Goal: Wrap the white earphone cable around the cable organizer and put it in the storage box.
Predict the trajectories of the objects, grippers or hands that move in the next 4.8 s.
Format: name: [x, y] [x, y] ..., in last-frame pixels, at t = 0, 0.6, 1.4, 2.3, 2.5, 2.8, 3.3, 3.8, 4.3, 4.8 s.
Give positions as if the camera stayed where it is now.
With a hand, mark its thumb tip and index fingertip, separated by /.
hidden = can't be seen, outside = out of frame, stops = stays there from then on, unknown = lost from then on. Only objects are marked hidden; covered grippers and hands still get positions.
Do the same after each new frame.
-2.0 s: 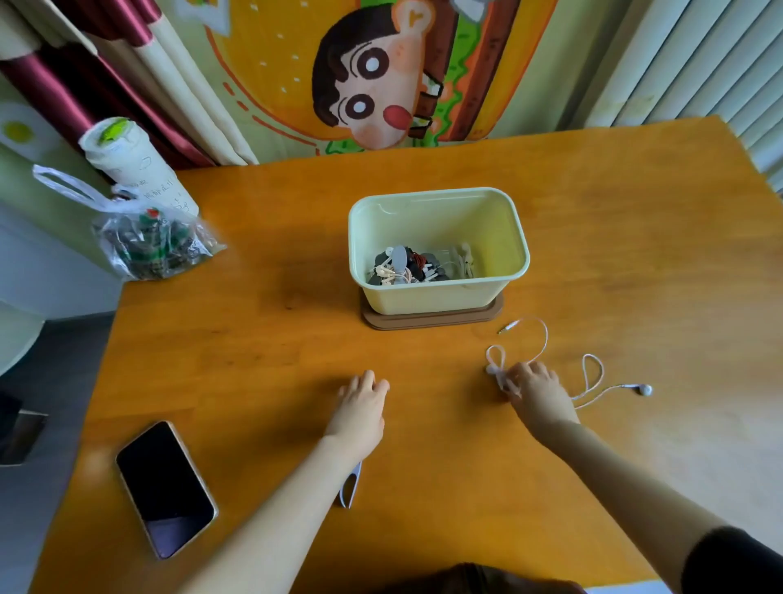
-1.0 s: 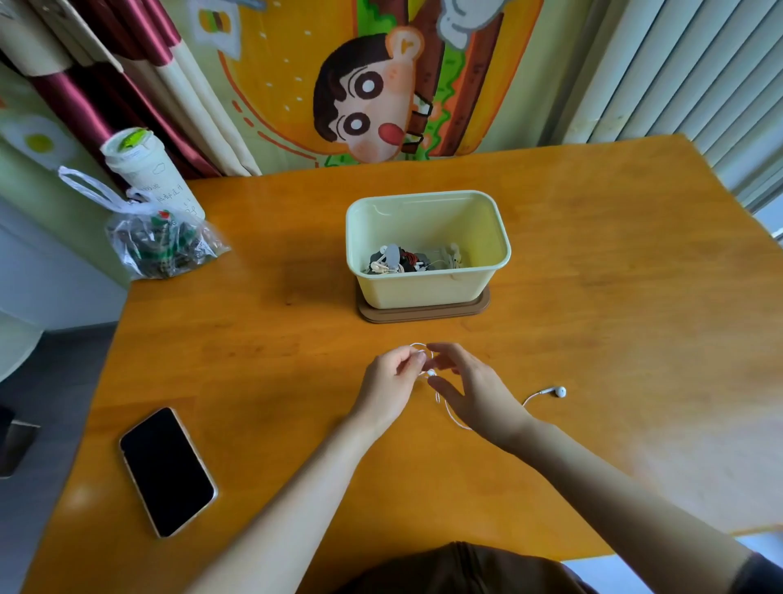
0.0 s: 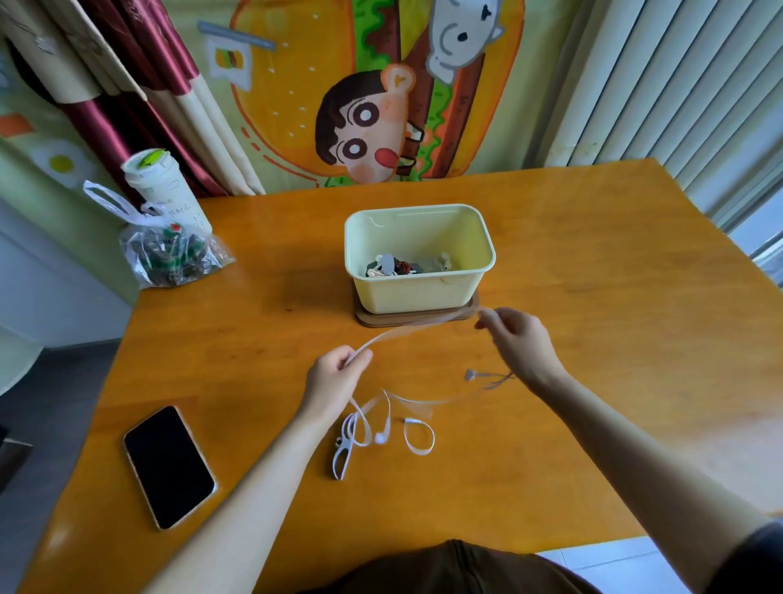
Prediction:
white wired earphones: [398, 398] [427, 385] [433, 378] [429, 377] [424, 376] [418, 376] [442, 384] [431, 397] [428, 394] [447, 373]
left hand: [367, 350]/[352, 374] [412, 356]/[418, 349] [424, 348]/[439, 355] [410, 362]/[421, 376] [397, 345]/[408, 353] [378, 337]/[389, 345] [387, 348]/[399, 355] [389, 355]/[401, 362] [402, 332]/[413, 348] [388, 371]/[397, 390]
right hand: [483, 312]/[479, 330] [458, 338]/[456, 356] [472, 326]/[491, 292] [433, 344]/[437, 336] [423, 352]/[429, 349] [434, 369]/[436, 370] [450, 339]/[456, 341] [442, 345]/[444, 354] [412, 338]/[415, 313] [511, 317]/[500, 330]

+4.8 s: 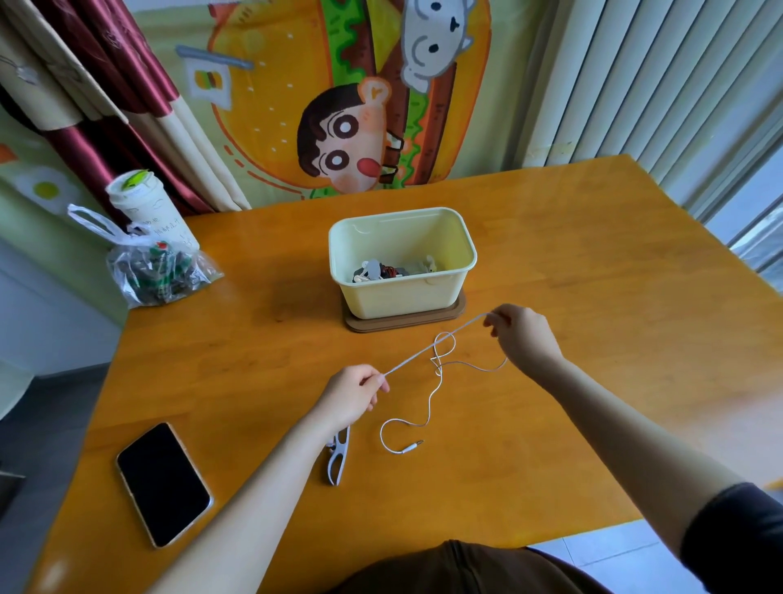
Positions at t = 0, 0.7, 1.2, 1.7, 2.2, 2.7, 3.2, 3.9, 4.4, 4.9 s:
white wired earphones: [436, 371] [432, 399] [435, 402] [428, 392] [435, 398] [431, 399] [436, 400] [431, 395] stops
grey cable organizer: [338, 454] [338, 454] [341, 447] [391, 403] [412, 390] [405, 409] [413, 387] [403, 371] [412, 376] [408, 376]
left hand: [378, 373]/[387, 390] [411, 397]/[416, 391] [349, 457]/[328, 444] [403, 407]/[393, 396] [413, 380]/[423, 379] [413, 388]/[414, 390] [409, 384]/[414, 381] [399, 359]/[410, 361] [409, 369]/[418, 366] [404, 367]/[409, 368]
right hand: [494, 313]/[485, 326] [425, 383]/[421, 395] [445, 388]/[442, 400] [412, 326]/[409, 340] [424, 370]/[425, 374] [410, 374]/[408, 376] [424, 378]/[421, 377] [428, 372]/[426, 378] [413, 379]/[415, 371] [425, 368]/[418, 373]

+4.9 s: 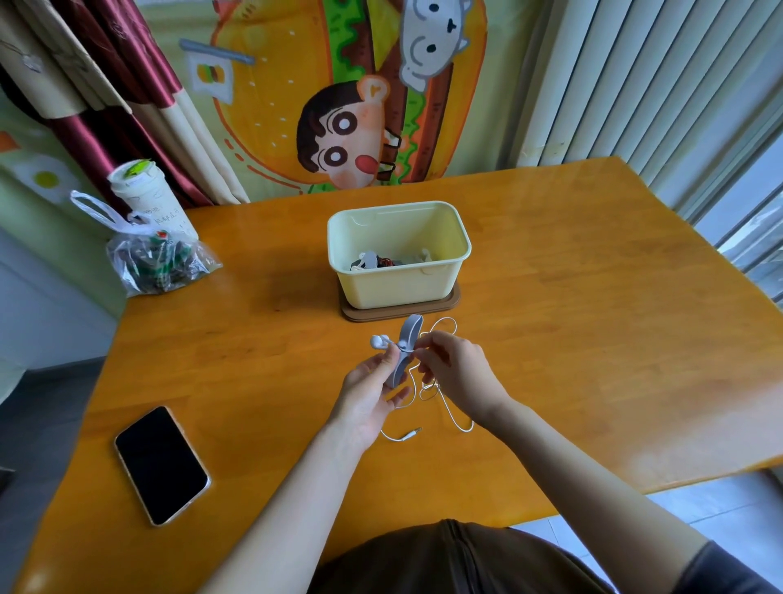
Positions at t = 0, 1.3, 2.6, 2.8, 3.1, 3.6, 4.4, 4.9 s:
white wired earphones: [425, 374] [428, 379] [407, 383] [407, 381] [416, 381] [422, 379] [422, 373] [401, 365]
grey cable organizer: [404, 350] [417, 355] [363, 315] [365, 319] [390, 345] [397, 370] [401, 351] [374, 308]
left hand: [400, 347]/[404, 350] [413, 359]/[419, 345] [359, 311]/[365, 309] [364, 319]/[364, 317] [391, 346]/[389, 339] [401, 371]/[402, 362] [400, 354]/[405, 343] [372, 313]/[374, 307]
right hand: [420, 349]/[413, 353] [423, 318]/[422, 319] [394, 344]/[387, 357] [390, 344]/[385, 356] [407, 330]/[407, 347] [406, 334]/[414, 335] [411, 323]/[422, 339] [400, 339]/[395, 356]

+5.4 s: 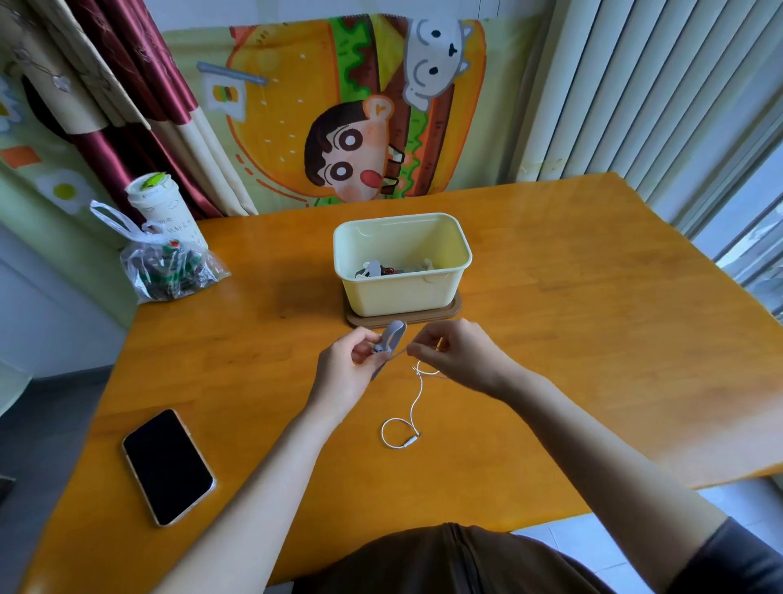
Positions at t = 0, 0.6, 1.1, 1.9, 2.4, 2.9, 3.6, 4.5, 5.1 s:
white wired earphones: [412, 380] [421, 367] [396, 379] [410, 391] [434, 392] [424, 386] [403, 376] [418, 383] [417, 383]
grey cable organizer: [387, 347] [408, 333] [376, 317] [378, 324] [398, 367] [398, 333] [369, 322] [398, 358] [407, 351]
left hand: [389, 351]/[386, 345] [406, 339]/[412, 325] [376, 323]/[376, 314] [377, 327]/[377, 323] [391, 370]/[396, 357] [396, 340]/[398, 327] [370, 325]/[373, 322] [396, 361]/[399, 349] [402, 358]/[409, 342]
right hand: [408, 345]/[413, 352] [421, 325]/[422, 343] [405, 343]/[397, 360] [402, 349]/[395, 362] [416, 338]/[419, 339] [416, 337]/[419, 346] [404, 349]/[398, 364] [421, 335]/[421, 331] [421, 339]/[420, 347]

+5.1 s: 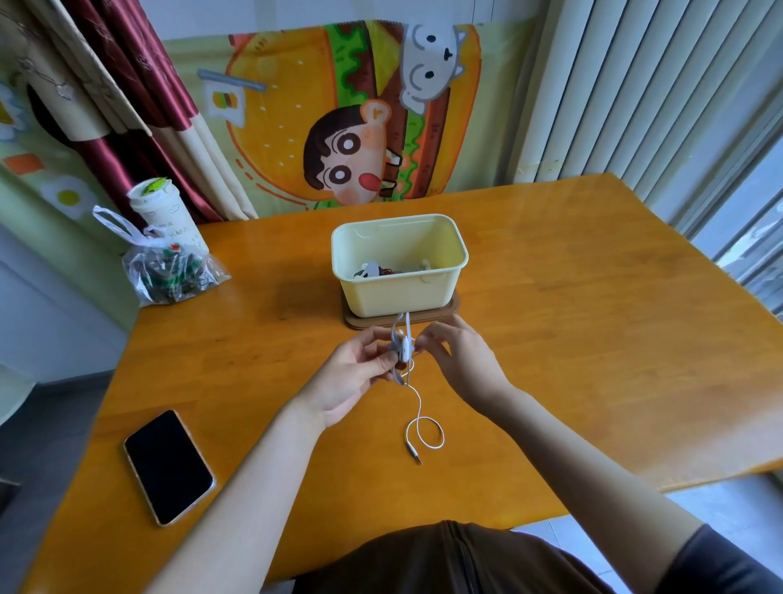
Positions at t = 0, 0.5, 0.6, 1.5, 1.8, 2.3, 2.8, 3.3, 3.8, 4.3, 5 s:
white wired earphones: [412, 380] [399, 385] [400, 379] [414, 370] [424, 383] [429, 375] [400, 360] [397, 361] [406, 370] [417, 362] [397, 365]
grey cable organizer: [403, 348] [369, 319] [372, 322] [385, 358] [407, 374] [419, 355] [383, 321] [378, 327] [389, 348] [407, 346] [386, 339]
left hand: [398, 355]/[404, 339] [370, 327]/[368, 316] [371, 332]/[370, 323] [383, 356]/[383, 352] [408, 373]/[409, 366] [415, 359]/[421, 347] [381, 326]/[382, 318] [378, 329]/[378, 324] [390, 351]/[389, 345] [404, 350]/[408, 335] [379, 348]/[382, 339]
right hand: [416, 337]/[416, 345] [409, 361]/[401, 369] [410, 360]/[401, 369] [430, 327]/[432, 329] [426, 329]/[427, 331] [424, 333]/[429, 343] [403, 358]/[394, 372] [403, 361]/[395, 368] [411, 340]/[411, 342] [420, 339]/[418, 352] [400, 364]/[398, 373]

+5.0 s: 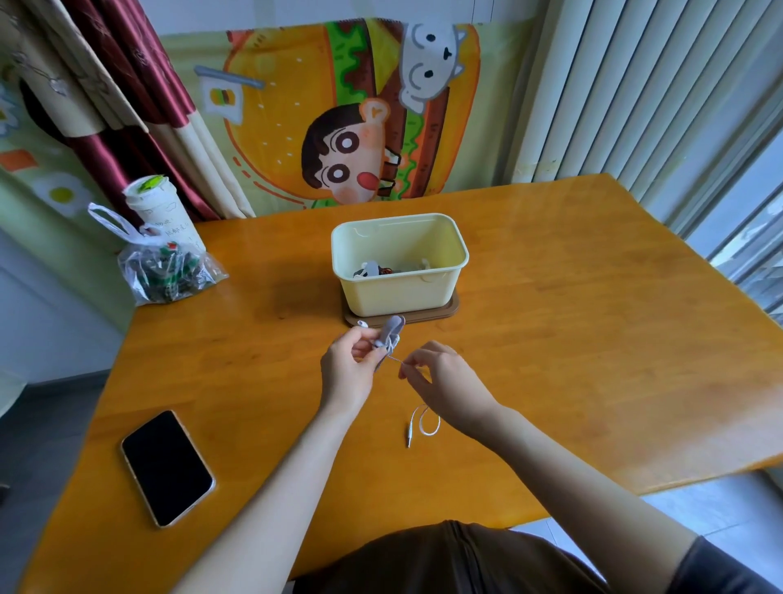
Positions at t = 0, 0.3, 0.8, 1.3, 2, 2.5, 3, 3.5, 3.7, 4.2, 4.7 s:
white wired earphones: [399, 365] [412, 394] [416, 405] [399, 360] [389, 362] [380, 361] [391, 354] [392, 359] [397, 369] [423, 373] [386, 332]
grey cable organizer: [388, 339] [399, 377] [402, 399] [389, 336] [376, 342] [354, 348] [384, 346] [389, 347] [389, 363] [414, 367] [382, 326]
left hand: [380, 348]/[383, 339] [382, 376]/[392, 368] [397, 402]/[404, 386] [387, 342]/[387, 327] [373, 344]/[374, 338] [348, 355]/[350, 352] [379, 349]/[381, 341] [385, 352]/[386, 349] [383, 367]/[389, 360] [407, 373]/[414, 358] [379, 332]/[380, 317]
right hand: [402, 363]/[400, 372] [413, 371]/[415, 367] [427, 366]/[430, 359] [407, 371]/[406, 372] [398, 357]/[397, 371] [451, 352]/[449, 345] [383, 395]/[393, 344] [405, 351]/[400, 362] [421, 333]/[420, 337] [437, 325]/[436, 328] [400, 364]/[392, 378]

